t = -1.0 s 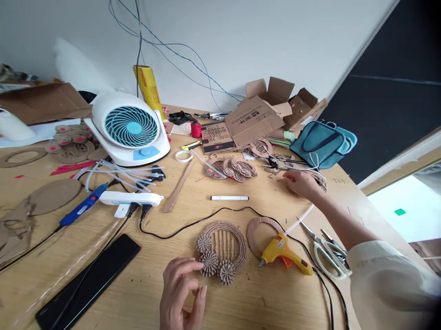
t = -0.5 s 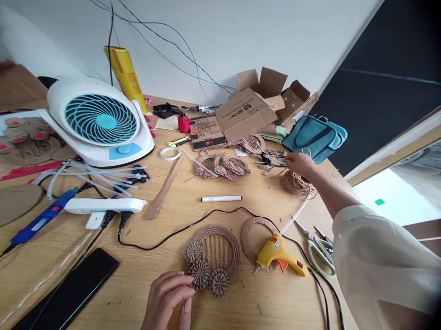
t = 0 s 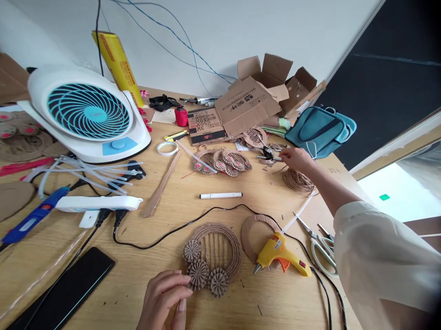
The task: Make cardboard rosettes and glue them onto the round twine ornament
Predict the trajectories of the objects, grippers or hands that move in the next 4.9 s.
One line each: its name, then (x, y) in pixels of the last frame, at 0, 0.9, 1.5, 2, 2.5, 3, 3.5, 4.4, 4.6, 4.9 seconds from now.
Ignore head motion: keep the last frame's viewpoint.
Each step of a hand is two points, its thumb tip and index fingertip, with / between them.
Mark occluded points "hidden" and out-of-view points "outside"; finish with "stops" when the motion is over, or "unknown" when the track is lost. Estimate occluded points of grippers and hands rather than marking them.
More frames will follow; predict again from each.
small red paper strip: hidden hidden hidden hidden hidden (231, 171) (231, 174) (236, 249) (232, 286) (239, 297)
left hand: (180, 295)/(193, 293) (172, 301)/(178, 303) (169, 301)/(180, 304) (171, 294)/(177, 295) unknown
right hand: (283, 156)/(280, 156) (321, 202)/(314, 197) (341, 228)/(333, 223) (332, 220)/(322, 217) (255, 169)/(256, 169) (236, 168)/(235, 166) (231, 180)/(233, 173) (242, 261)/(243, 249) (241, 299)/(240, 276) (245, 318)/(239, 300)

